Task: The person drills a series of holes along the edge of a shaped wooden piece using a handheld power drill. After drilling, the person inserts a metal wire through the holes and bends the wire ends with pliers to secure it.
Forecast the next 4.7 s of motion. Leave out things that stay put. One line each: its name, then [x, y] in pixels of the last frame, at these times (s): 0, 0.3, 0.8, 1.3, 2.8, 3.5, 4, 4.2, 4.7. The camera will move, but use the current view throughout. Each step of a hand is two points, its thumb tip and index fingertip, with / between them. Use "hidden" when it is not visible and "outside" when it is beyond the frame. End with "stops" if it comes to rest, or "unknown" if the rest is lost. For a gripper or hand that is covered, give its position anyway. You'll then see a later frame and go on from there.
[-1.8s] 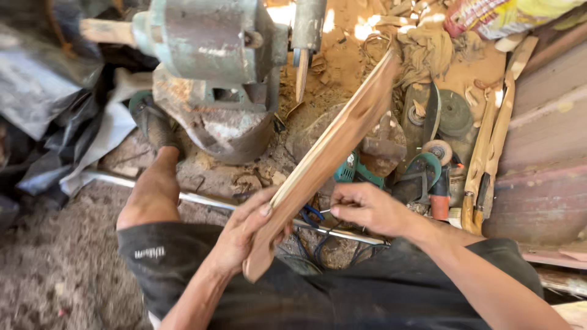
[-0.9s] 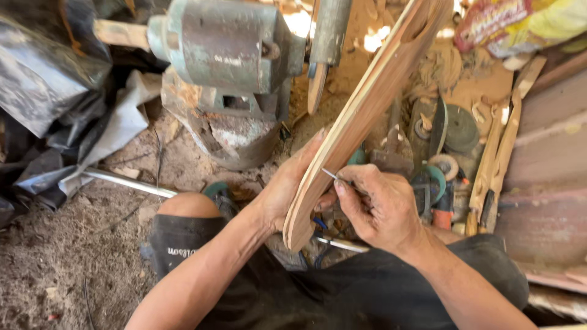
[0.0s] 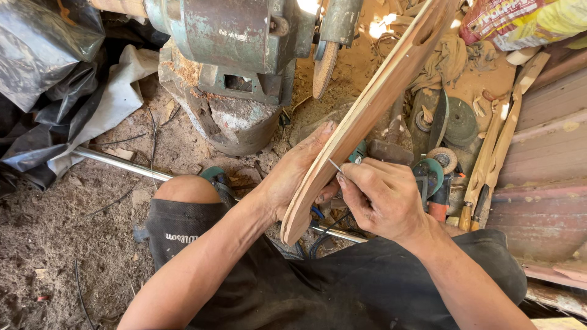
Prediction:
shaped wooden sheath piece: [369, 110] [371, 84] [396, 61] [355, 48] [315, 110] [339, 128] [352, 134] [359, 125] [355, 141]
bent metal wire: [337, 168] [352, 185] [349, 212] [380, 181] [370, 143] [331, 178] [335, 185] [336, 190] [344, 191]
left hand: [326, 127]/[349, 145] [332, 127]/[338, 112] [333, 134]/[332, 112] [319, 132]/[298, 91] [307, 123]/[321, 110] [325, 128]/[354, 143] [333, 132]/[350, 163] [329, 137]/[349, 154] [335, 139]/[360, 162]
right hand: [340, 176]/[345, 170] [364, 171]/[357, 174] [366, 172]/[347, 162] [389, 160]/[382, 158] [380, 152]/[375, 153] [336, 185]/[338, 178] [341, 193]/[343, 190] [342, 198]/[342, 200] [351, 199]/[360, 197]

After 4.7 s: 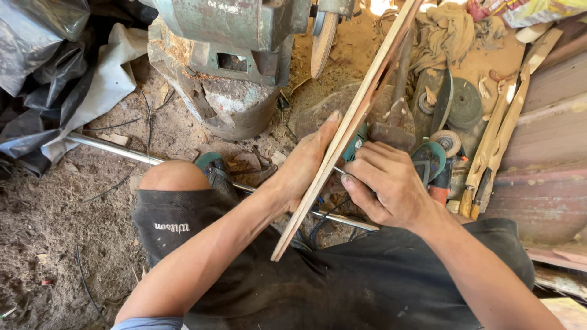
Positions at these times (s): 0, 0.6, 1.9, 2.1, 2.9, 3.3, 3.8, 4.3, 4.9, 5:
shaped wooden sheath piece: [353, 119] [365, 124] [366, 130] [361, 126] [306, 90] [315, 93] [204, 86] [177, 83] [136, 68] [147, 63]
bent metal wire: [340, 171] [340, 182] [348, 187] [350, 188] [318, 144] [311, 170] [295, 120] [273, 108] [183, 63] [222, 57]
blue-handled pliers: [312, 197] [312, 197] [312, 197] [312, 197] [312, 197] [312, 197] [312, 197] [307, 200] [341, 136] [367, 119]
left hand: [332, 117]/[358, 142] [341, 126]/[359, 141] [343, 133]/[355, 148] [334, 124]/[350, 130] [270, 89]/[297, 109] [280, 96]/[310, 111] [210, 83]/[237, 89] [178, 77]/[226, 73] [113, 64]/[146, 34] [135, 59]/[177, 59]
right hand: [347, 180]/[357, 178] [349, 187]/[368, 197] [345, 191]/[351, 195] [350, 193]/[360, 181] [303, 173]/[305, 156] [315, 178]/[311, 172] [322, 182]/[322, 173] [307, 207]/[310, 192] [343, 164]/[344, 151] [365, 165]/[368, 147]

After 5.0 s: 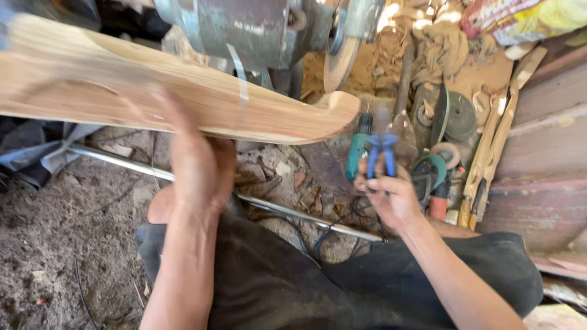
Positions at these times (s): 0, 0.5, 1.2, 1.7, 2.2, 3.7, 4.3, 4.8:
shaped wooden sheath piece: [170, 93] [257, 122] [262, 138] [265, 140] [264, 142] [288, 104] [294, 129] [319, 137]
bent metal wire: [242, 87] [324, 99] [349, 112] [317, 119] [323, 159] [251, 260] [363, 196] [340, 206]
blue-handled pliers: [382, 147] [375, 176] [366, 171] [350, 171] [345, 173] hidden [214, 260] [214, 260]
left hand: [165, 93]/[195, 86] [282, 119]/[299, 106] [309, 131]/[316, 121] [312, 136]/[311, 128] [307, 139]/[304, 135] [282, 96]/[299, 87] [261, 109]/[320, 105] [294, 125]/[340, 134]
right hand: [374, 187]/[376, 169] [353, 186]/[365, 172] [354, 186]/[364, 175] [348, 185]/[353, 178] [339, 192]/[347, 181] [253, 250]/[246, 239] [368, 209]/[353, 190] [342, 226]/[328, 195]

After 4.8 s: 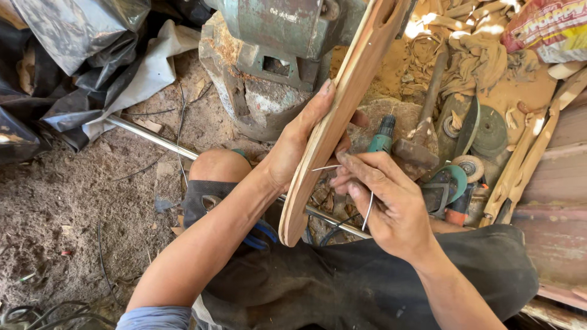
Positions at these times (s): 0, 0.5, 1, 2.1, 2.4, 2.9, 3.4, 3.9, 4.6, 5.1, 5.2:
shaped wooden sheath piece: [341, 105] [355, 111] [378, 114] [369, 118] [360, 106] [369, 123] [365, 126] [361, 124] [356, 120] [329, 119] [284, 112]
bent metal wire: [353, 174] [348, 189] [342, 183] hidden hidden [344, 204] [350, 202] [350, 207] [352, 206] [374, 213] [360, 196]
left hand: [320, 88]/[361, 107] [335, 91]/[369, 108] [351, 98]/[383, 141] [369, 123]/[375, 106] [363, 117]/[359, 87] [365, 127]/[379, 125] [374, 134]/[378, 126] [372, 137]/[373, 126] [370, 131]/[368, 117] [360, 123]/[382, 83] [309, 96]/[362, 84]
right hand: [353, 195]/[343, 161] [363, 198]/[348, 174] [348, 184]/[365, 184] [345, 197]/[345, 192] [361, 192]/[346, 202] [353, 207]/[368, 215] [355, 208]/[368, 216] [353, 210]/[361, 217] [358, 209]/[356, 210] [297, 254]/[305, 205] [276, 273]/[280, 224]

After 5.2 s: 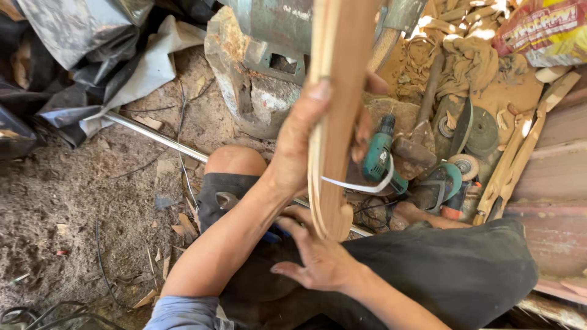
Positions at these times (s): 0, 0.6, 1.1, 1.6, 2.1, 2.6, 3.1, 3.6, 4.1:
shaped wooden sheath piece: [339, 92] [130, 93] [198, 174] [189, 209] [213, 211] [213, 211] [213, 211] [213, 211] [220, 197]
bent metal wire: [371, 189] [306, 106] [320, 121] [297, 140] [273, 148] [251, 135] [278, 156] [317, 179] [349, 147]
blue-handled pliers: [257, 220] [282, 221] [358, 187] [335, 188] [325, 180] [323, 190] [279, 315] [294, 308] [294, 308]
left hand: [326, 89]/[372, 80] [247, 102]/[256, 82] [277, 153]/[272, 129] [263, 175]/[262, 154] [322, 213]/[318, 205] [277, 154]/[276, 158] [283, 174]/[278, 165] [309, 217]/[325, 201] [308, 132]/[278, 84]
right hand: [279, 269]/[284, 221] [279, 249]/[289, 206] [364, 211]/[374, 201] [352, 207]/[354, 200] [349, 187]/[355, 187] [337, 209]/[349, 199] [291, 318]/[292, 296] [331, 186]/[325, 185] [361, 159]/[358, 162]

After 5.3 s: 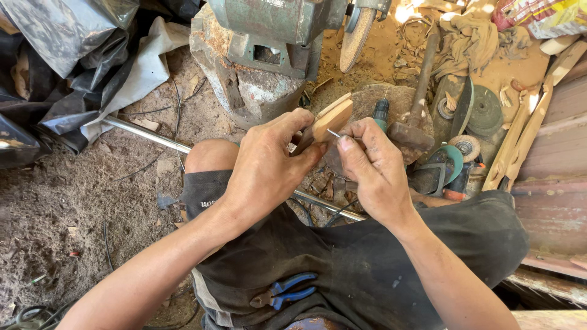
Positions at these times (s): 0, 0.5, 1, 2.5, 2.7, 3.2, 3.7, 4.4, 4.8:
shaped wooden sheath piece: [312, 133] [326, 124] [328, 122] [314, 114] [312, 117] [310, 112] [310, 115] [322, 120] [327, 135]
bent metal wire: [336, 135] [334, 136] [340, 138] [335, 139] [329, 138] [326, 134] [326, 136] [325, 141] hidden
left hand: [321, 144]/[316, 125] [316, 145]/[312, 135] [318, 145]/[318, 118] [306, 136]/[305, 113] [307, 140]/[305, 114] [302, 145]/[303, 123] [305, 145]/[305, 128] [307, 150]/[309, 128] [322, 163]/[322, 149]
right hand: [344, 145]/[341, 145] [341, 145]/[342, 149] [352, 147]/[347, 161] [355, 153]/[326, 158] [338, 161]/[332, 146] [332, 149]/[344, 163] [325, 149]/[331, 162] [328, 154]/[344, 166] [343, 158]/[336, 150]

